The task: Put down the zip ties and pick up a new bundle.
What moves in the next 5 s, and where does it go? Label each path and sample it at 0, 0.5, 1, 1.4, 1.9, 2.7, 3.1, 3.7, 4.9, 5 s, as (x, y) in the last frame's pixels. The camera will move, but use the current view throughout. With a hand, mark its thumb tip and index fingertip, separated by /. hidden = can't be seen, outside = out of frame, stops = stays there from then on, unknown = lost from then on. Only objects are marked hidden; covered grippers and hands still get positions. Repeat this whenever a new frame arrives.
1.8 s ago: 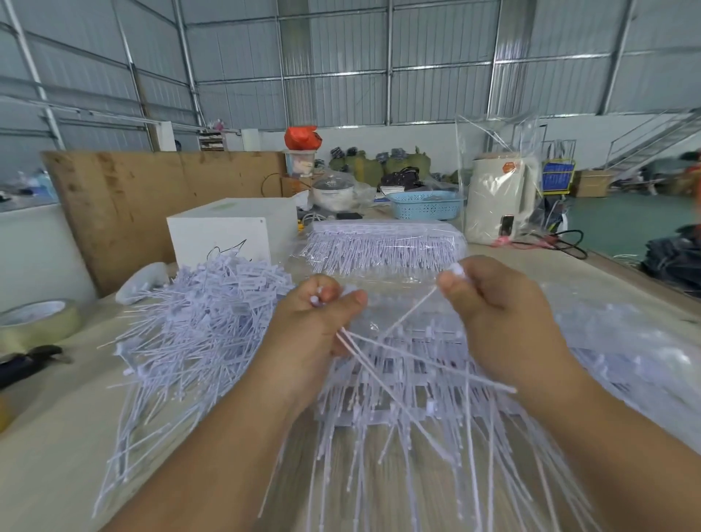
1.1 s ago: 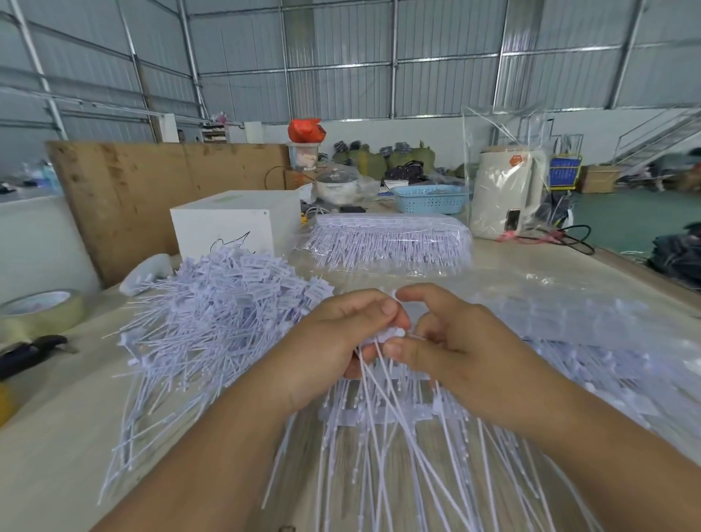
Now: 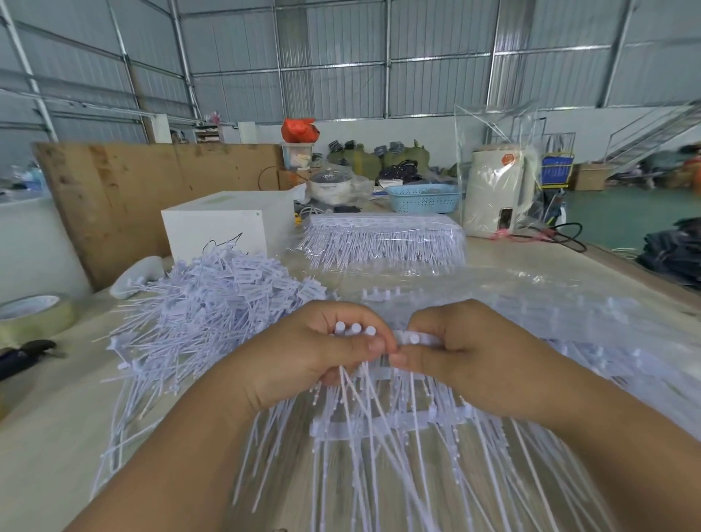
bunch of white zip ties: (355, 356) (375, 312) (364, 337) (364, 371) (360, 326) (356, 329) (357, 348) (359, 377) (353, 324) (357, 321)
strip of joined white zip ties: (422, 342) (417, 300) (414, 323) (432, 357) (413, 308) (408, 310) (416, 323) (424, 388) (414, 312) (413, 306)
left hand: (395, 344)/(401, 350) (392, 270)/(409, 277) (397, 317)/(419, 302) (404, 365)/(420, 364) (400, 315)/(395, 310) (376, 325)/(390, 307) (391, 351)/(419, 303) (400, 392)/(418, 373) (392, 296)/(368, 307) (388, 287)/(369, 301)
right hand: (385, 353)/(439, 364) (386, 298)/(410, 329) (382, 337)/(394, 297) (379, 387)/(369, 318) (400, 316)/(438, 345) (377, 316)/(419, 333) (390, 339)/(405, 356) (391, 336)/(390, 361) (392, 312)/(416, 337) (390, 305)/(414, 336)

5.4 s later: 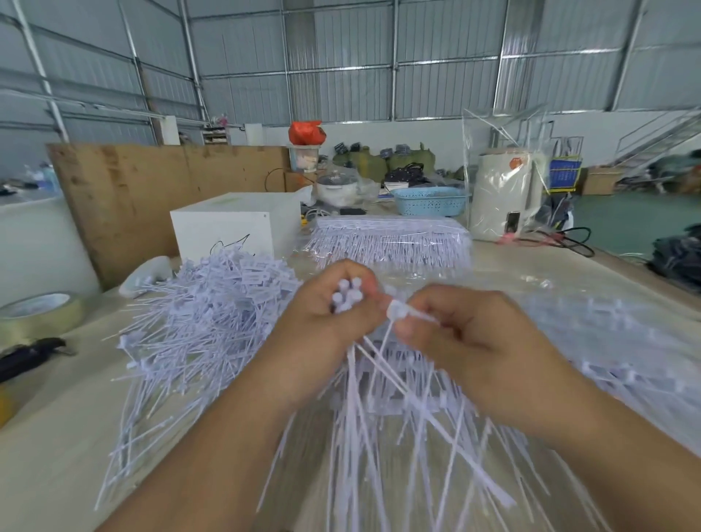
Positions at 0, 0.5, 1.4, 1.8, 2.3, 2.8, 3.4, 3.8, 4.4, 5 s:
bunch of white zip ties: (353, 324) (362, 363) (321, 315) (357, 333) (349, 362) (358, 363) (323, 311) (359, 351) (345, 359) (363, 333)
strip of joined white zip ties: (414, 315) (439, 355) (474, 260) (410, 326) (419, 353) (426, 351) (476, 270) (424, 344) (405, 361) (425, 306)
left hand: (395, 309)/(377, 306) (389, 371)/(428, 349) (343, 271)/(331, 272) (399, 338)/(406, 312) (383, 373)/(401, 360) (411, 389)/(404, 364) (363, 273)/(335, 266) (404, 359)/(412, 336) (381, 377)/(401, 355) (421, 342)/(393, 320)
right hand: (395, 319)/(414, 344) (391, 354)/(424, 371) (466, 248)/(477, 298) (398, 333)/(429, 361) (382, 380)/(422, 371) (399, 361)/(440, 377) (465, 249)/(478, 301) (392, 355)/(396, 251) (392, 356)/(388, 327) (404, 298)/(429, 304)

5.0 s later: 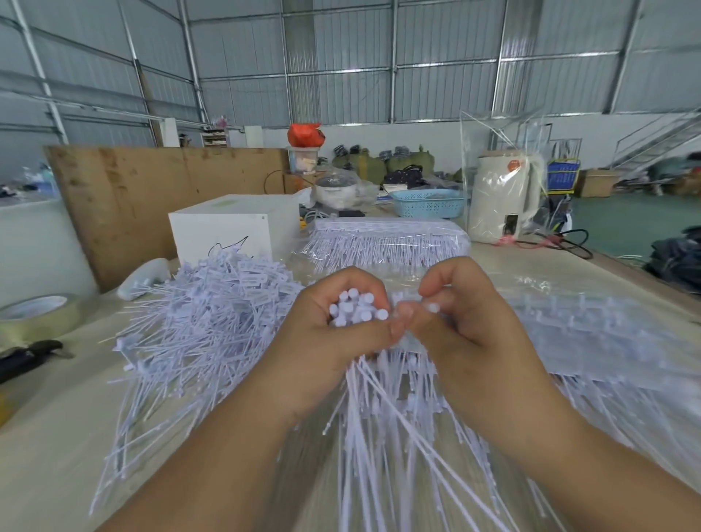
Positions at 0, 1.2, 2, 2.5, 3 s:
bunch of white zip ties: (359, 335) (368, 338) (373, 299) (314, 309) (256, 294)
left hand: (417, 343)/(390, 321) (404, 337)/(401, 313) (419, 316)/(408, 319) (319, 264)/(328, 284) (273, 288)/(258, 298)
right hand: (401, 300)/(425, 305) (393, 312)/(395, 263) (375, 335)/(362, 339) (343, 366)/(342, 394) (352, 375)/(350, 370)

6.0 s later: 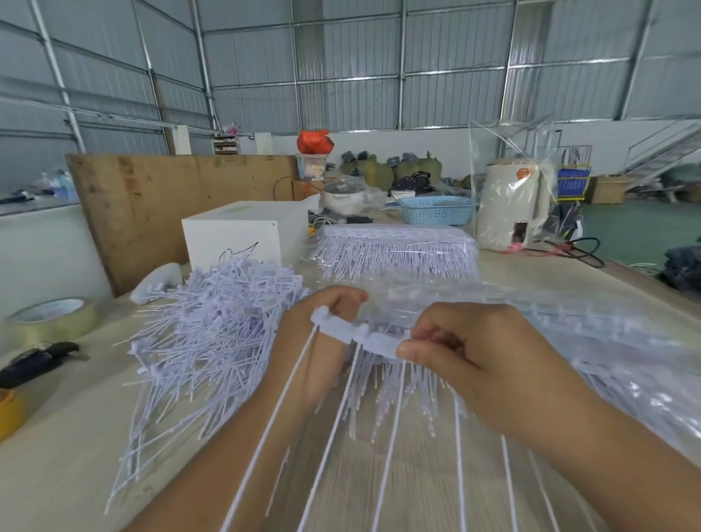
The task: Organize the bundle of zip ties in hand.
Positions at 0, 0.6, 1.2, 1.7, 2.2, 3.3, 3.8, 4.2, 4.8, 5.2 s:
strip of joined white zip ties: (394, 349) (415, 319) (423, 312) (429, 327) (418, 318) (425, 314) (423, 299) (423, 324) (424, 330) (420, 344)
left hand: (354, 302)/(368, 299) (398, 325)/(392, 317) (352, 300)/(362, 292) (404, 338)/(380, 268) (366, 298)/(346, 280) (382, 309)/(400, 294) (398, 302)/(386, 287) (421, 359)/(407, 313) (388, 299)/(401, 314) (388, 313)/(396, 326)
right hand: (397, 345)/(416, 356) (424, 305)/(469, 349) (412, 323)/(445, 349) (402, 335)/(433, 356) (409, 328)/(425, 332) (410, 333)/(406, 298) (443, 332)/(441, 321) (417, 323)/(444, 350) (413, 330)/(452, 358) (410, 344)/(423, 364)

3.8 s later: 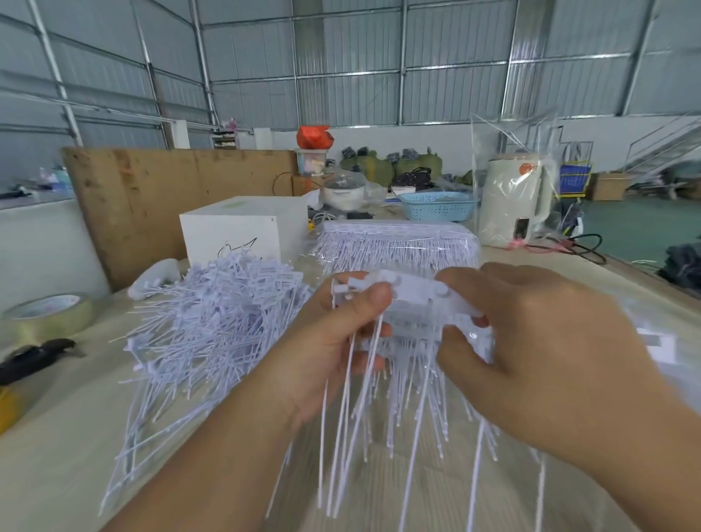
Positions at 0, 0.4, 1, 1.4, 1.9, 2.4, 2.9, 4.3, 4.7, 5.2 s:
strip of joined white zip ties: (427, 296) (427, 322) (427, 328) (423, 342) (417, 330) (423, 302) (415, 337) (446, 309) (436, 357) (425, 341)
bunch of white zip ties: hidden hidden hidden hidden hidden hidden hidden (378, 326) (374, 378) (360, 348)
left hand: (401, 300)/(389, 284) (425, 358)/(410, 310) (391, 296)/(403, 312) (390, 310)/(399, 323) (400, 359)/(338, 336) (408, 316)/(346, 330) (391, 305)/(402, 327) (399, 306)/(413, 298) (414, 372)/(435, 372) (409, 366)/(390, 349)
right hand: (448, 330)/(445, 319) (421, 321)/(448, 349) (416, 328)/(456, 357) (413, 343)/(426, 363) (408, 332)/(432, 357) (421, 301)/(438, 333) (398, 337)/(412, 364) (431, 299)/(447, 322) (400, 345)/(390, 299) (395, 352)/(433, 370)

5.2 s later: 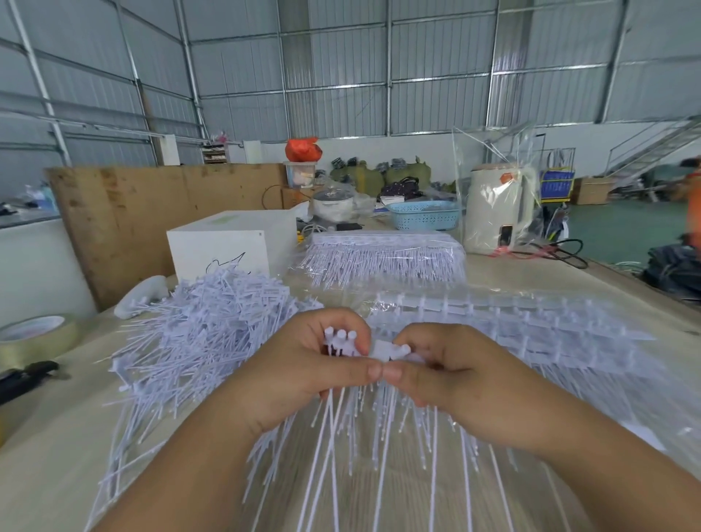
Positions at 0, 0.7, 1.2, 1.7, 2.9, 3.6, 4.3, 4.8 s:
strip of joined white zip ties: (403, 353) (409, 360) (417, 370) (406, 352) (408, 361) (437, 303) (413, 361) (413, 332)
bunch of white zip ties: (340, 362) (357, 373) (347, 378) (352, 367) (337, 369) (343, 345) (346, 371) (356, 358)
left hand: (388, 378)/(368, 363) (384, 394)/(418, 359) (378, 401)/(385, 378) (391, 370)/(373, 367) (356, 389)/(367, 372) (381, 332)/(362, 337) (388, 382)/(393, 368) (391, 350)/(398, 340)
right hand: (373, 366)/(412, 381) (377, 368)/(371, 317) (378, 366)/(425, 394) (386, 352)/(406, 377) (386, 372)/(432, 386) (414, 293)/(455, 336) (385, 377)/(403, 384) (408, 314)/(414, 356)

